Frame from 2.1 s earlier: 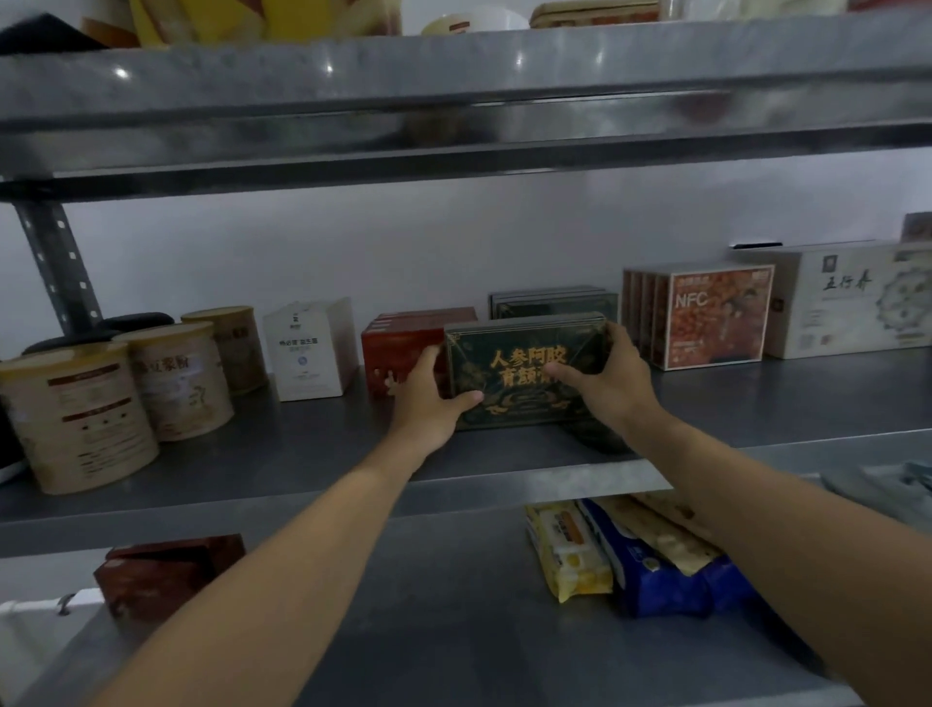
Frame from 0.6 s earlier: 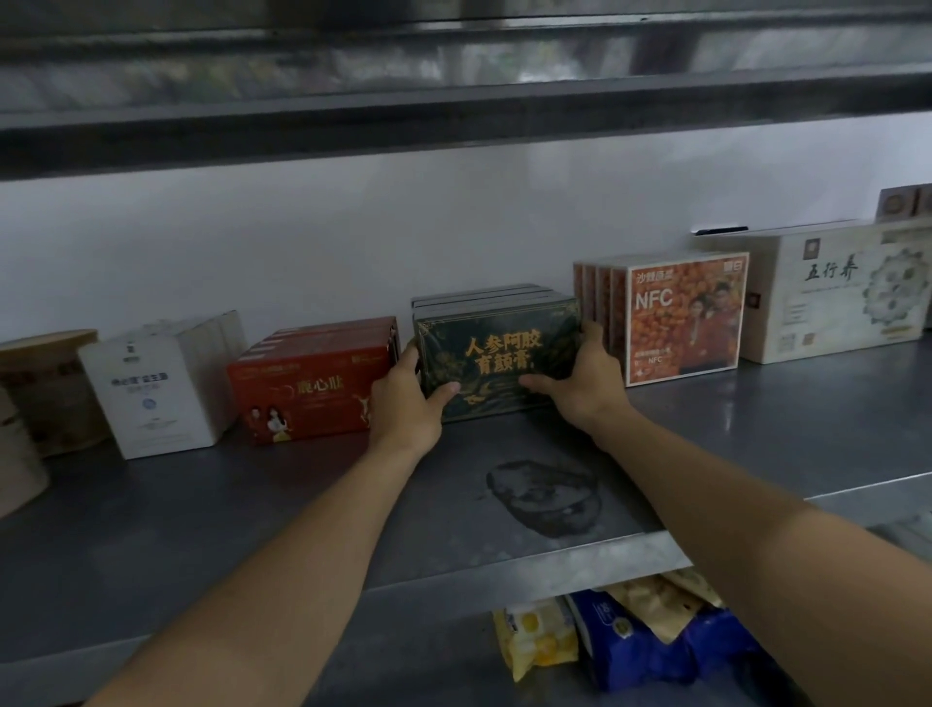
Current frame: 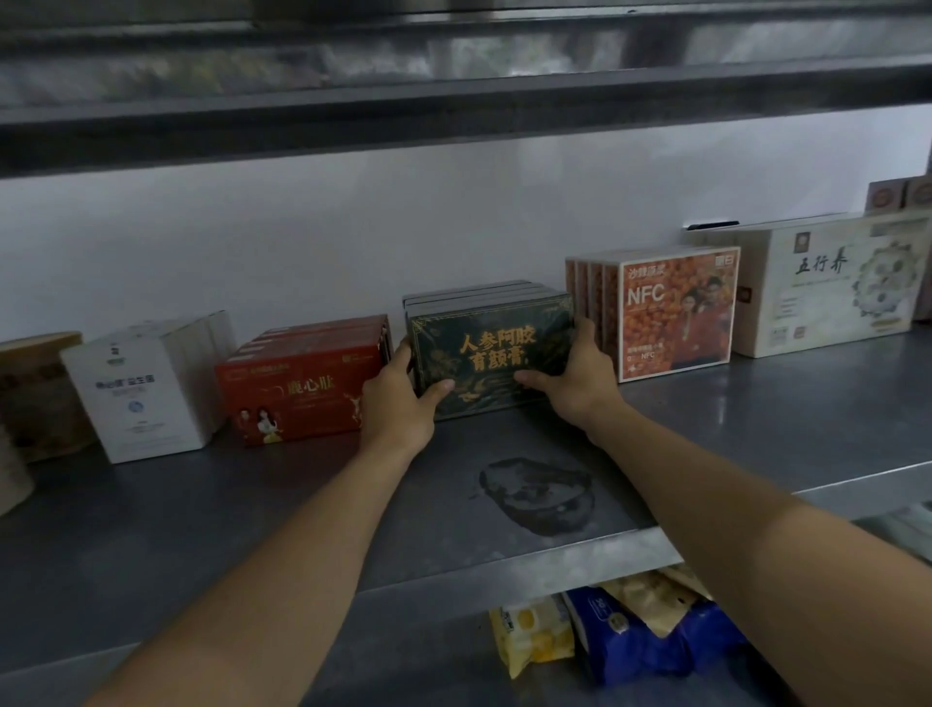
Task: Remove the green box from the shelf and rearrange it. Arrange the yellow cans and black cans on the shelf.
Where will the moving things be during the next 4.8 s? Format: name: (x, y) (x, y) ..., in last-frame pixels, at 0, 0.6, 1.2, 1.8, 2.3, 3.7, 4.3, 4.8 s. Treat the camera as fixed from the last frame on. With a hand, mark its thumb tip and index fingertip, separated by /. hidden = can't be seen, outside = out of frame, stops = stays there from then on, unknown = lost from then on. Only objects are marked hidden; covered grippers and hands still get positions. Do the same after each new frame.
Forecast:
yellow soy milk powder can: (10, 469) (10, 469) (10, 469) (10, 469) outside (88, 464) (73, 465) (73, 465)
left hand: (452, 379)/(425, 341) (448, 379)/(427, 350) (206, 415)/(169, 377) outside outside outside outside outside
right hand: (517, 372)/(563, 325) (517, 371)/(575, 325) (345, 410)/(412, 353) outside/(4, 460) outside outside outside outside

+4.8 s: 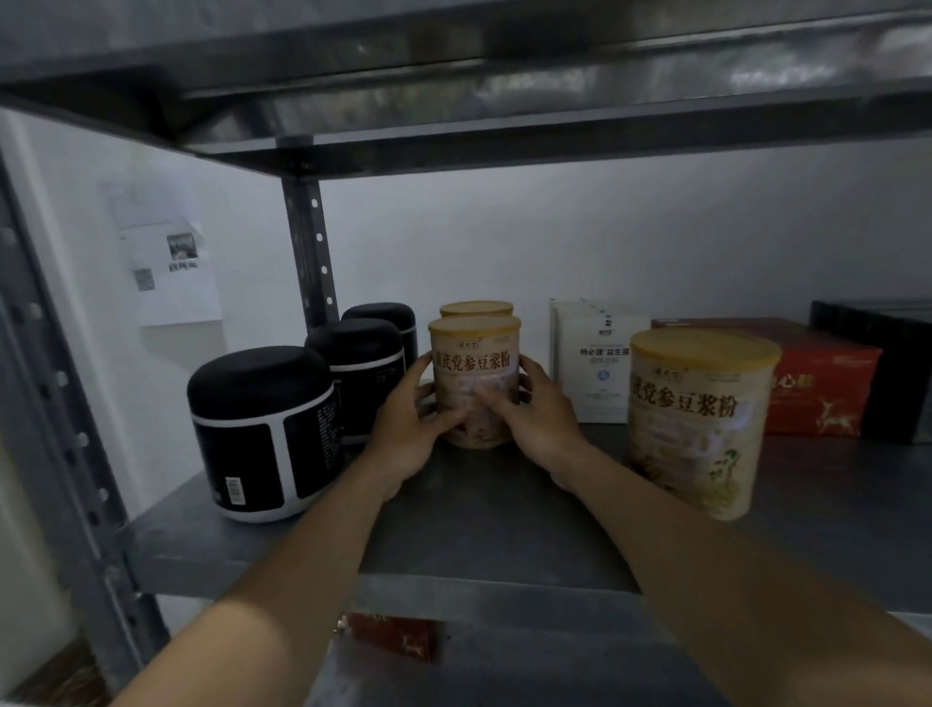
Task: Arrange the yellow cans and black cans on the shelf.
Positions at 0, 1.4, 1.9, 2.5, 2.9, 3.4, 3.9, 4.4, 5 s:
yellow soy milk powder can: (698, 423) (698, 423) (700, 424) (543, 445) (476, 424) stops
yellow soy milk powder can: (476, 380) (461, 352) stops
left hand: (465, 410)/(438, 349) (452, 422)/(427, 376) (566, 447)/(531, 389) (541, 494)/(494, 376) (465, 459)/(422, 365) (461, 453)/(425, 367) (455, 449)/(424, 369) stops
right hand: (478, 383)/(499, 349) (486, 436)/(507, 372) (644, 430)/(813, 361) (555, 490)/(569, 413) (479, 461)/(511, 404) (484, 461)/(496, 395) (483, 473)/(505, 398) stops

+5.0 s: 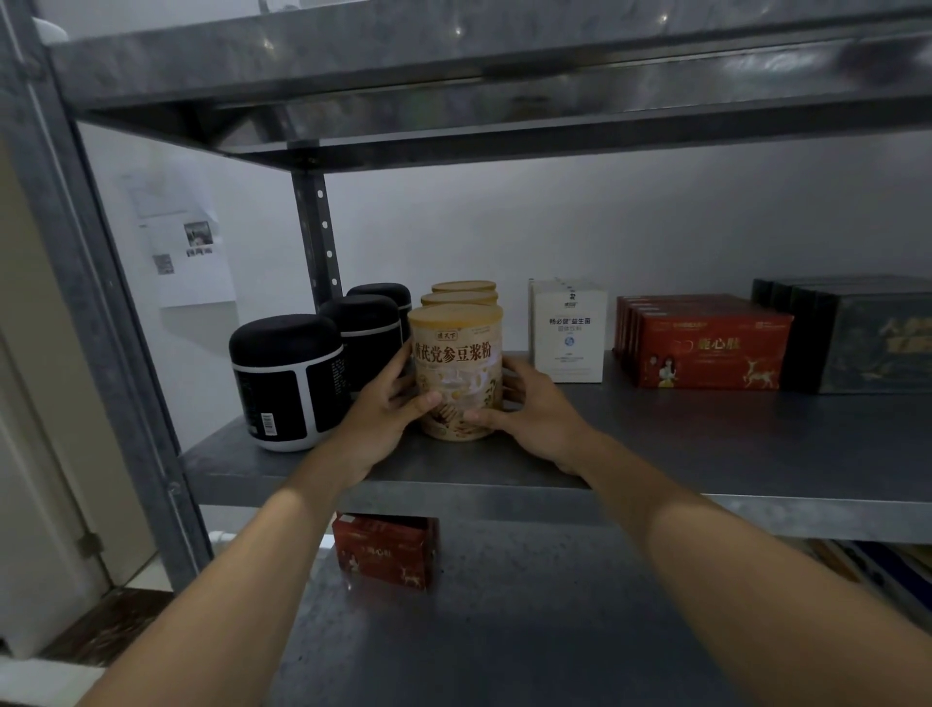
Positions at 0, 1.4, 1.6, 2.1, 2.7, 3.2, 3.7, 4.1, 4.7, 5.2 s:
yellow soy milk powder can: (457, 372) (412, 372) stops
black can with white bands: (288, 380) (295, 379) (298, 381) (321, 385) stops
black can with white bands: (366, 338) (366, 338) (366, 338) (366, 338) (366, 338) (366, 338) (366, 338) (366, 338) (366, 338) (355, 311)
left hand: (441, 392)/(416, 334) (246, 365)/(242, 329) (240, 369)/(230, 334) (253, 399)/(249, 352) (280, 418)/(264, 359) (296, 423)/(243, 338) (305, 421)/(236, 331) (308, 422)/(235, 329) (299, 276)/(301, 262) (323, 286)/(324, 292)
right hand: (463, 415)/(483, 357) (243, 430)/(322, 344) (253, 418)/(328, 342) (286, 414)/(329, 362) (284, 369)/(316, 352) (290, 353)/(327, 326) (309, 348)/(327, 331) (310, 348)/(328, 333) (328, 275)/(372, 271) (336, 306)/(374, 300)

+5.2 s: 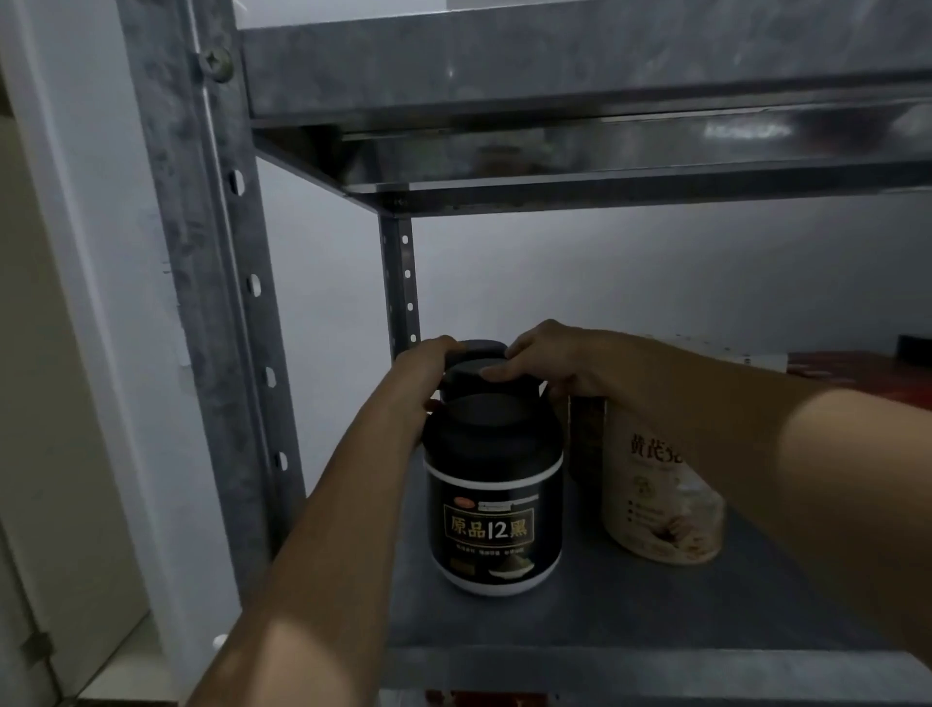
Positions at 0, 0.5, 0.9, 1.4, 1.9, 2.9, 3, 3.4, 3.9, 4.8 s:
black can with white bands: (494, 493) (494, 493) (494, 493) (494, 493) (494, 493) (494, 493) (494, 493) (493, 487) (532, 517) (735, 597)
black can with white bands: (489, 382) (487, 344) (480, 338) (481, 370) (471, 374) (473, 380) (473, 379) (474, 388) (474, 388) (478, 434)
left hand: (464, 354)/(465, 361) (479, 323)/(444, 262) (482, 306)/(465, 286) (476, 354)/(451, 337) (468, 372)/(454, 359) (464, 395)/(439, 375) (463, 389)/(440, 374) (435, 412)/(453, 413) (445, 481)/(455, 445) (507, 489)/(467, 419)
right hand: (477, 378)/(503, 366) (487, 278)/(522, 276) (472, 284)/(500, 267) (473, 332)/(489, 335) (474, 340)/(501, 343) (480, 371)/(504, 365) (479, 363)/(501, 364) (485, 412)/(501, 394) (518, 592)/(558, 466) (713, 695)/(800, 537)

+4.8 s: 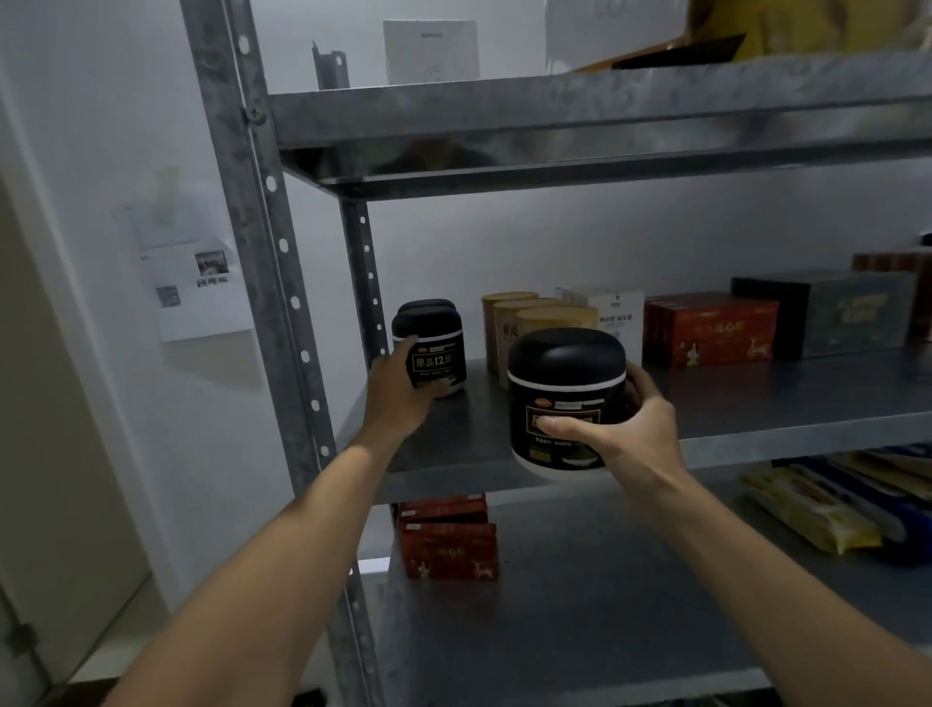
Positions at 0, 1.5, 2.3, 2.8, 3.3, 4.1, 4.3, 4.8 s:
black can with white bands: (568, 402) (549, 394) (470, 393) (441, 377) stops
black can with white bands: (430, 351) (436, 352) (430, 322) stops
left hand: (450, 383)/(421, 343) (443, 336)/(420, 297) (462, 419)/(436, 348) (448, 404)/(406, 337) (445, 398)/(403, 338) (395, 331)/(406, 335) (392, 335)/(418, 339) (390, 333)/(426, 341)
right hand: (542, 428)/(589, 359) (526, 418)/(572, 350) (476, 386)/(490, 341) (443, 370)/(455, 344) (447, 372)/(455, 343) (479, 319)/(472, 331) (469, 305)/(442, 335) (464, 310)/(438, 337)

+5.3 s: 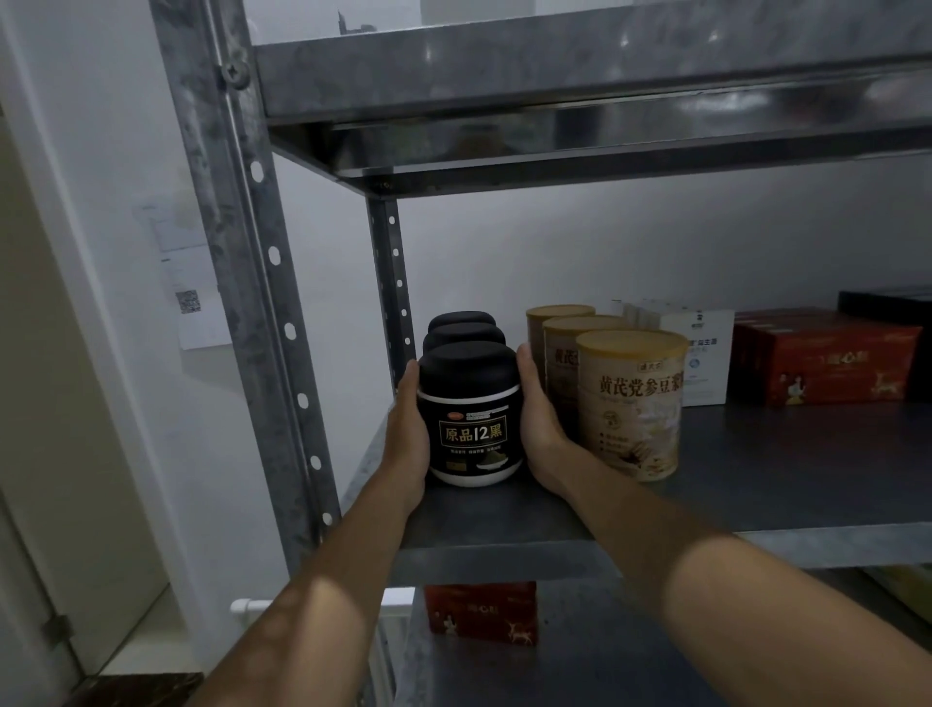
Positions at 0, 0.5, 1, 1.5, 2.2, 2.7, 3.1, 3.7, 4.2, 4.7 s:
left hand: (418, 362)/(455, 366) (459, 403)/(433, 362) (608, 449)/(559, 402) (607, 364)/(558, 361) (579, 354)/(593, 348) (640, 409)/(591, 356) (623, 435)/(575, 365) (621, 434)/(573, 361) (621, 434)/(570, 362) (624, 440)/(566, 377)
right hand: (519, 348)/(484, 362) (503, 411)/(516, 393) (688, 457)/(705, 405) (736, 342)/(682, 348) (684, 335)/(627, 349) (694, 357)/(647, 353) (651, 388)/(630, 354) (648, 387)/(630, 356) (649, 387)/(633, 356) (677, 385)/(660, 354)

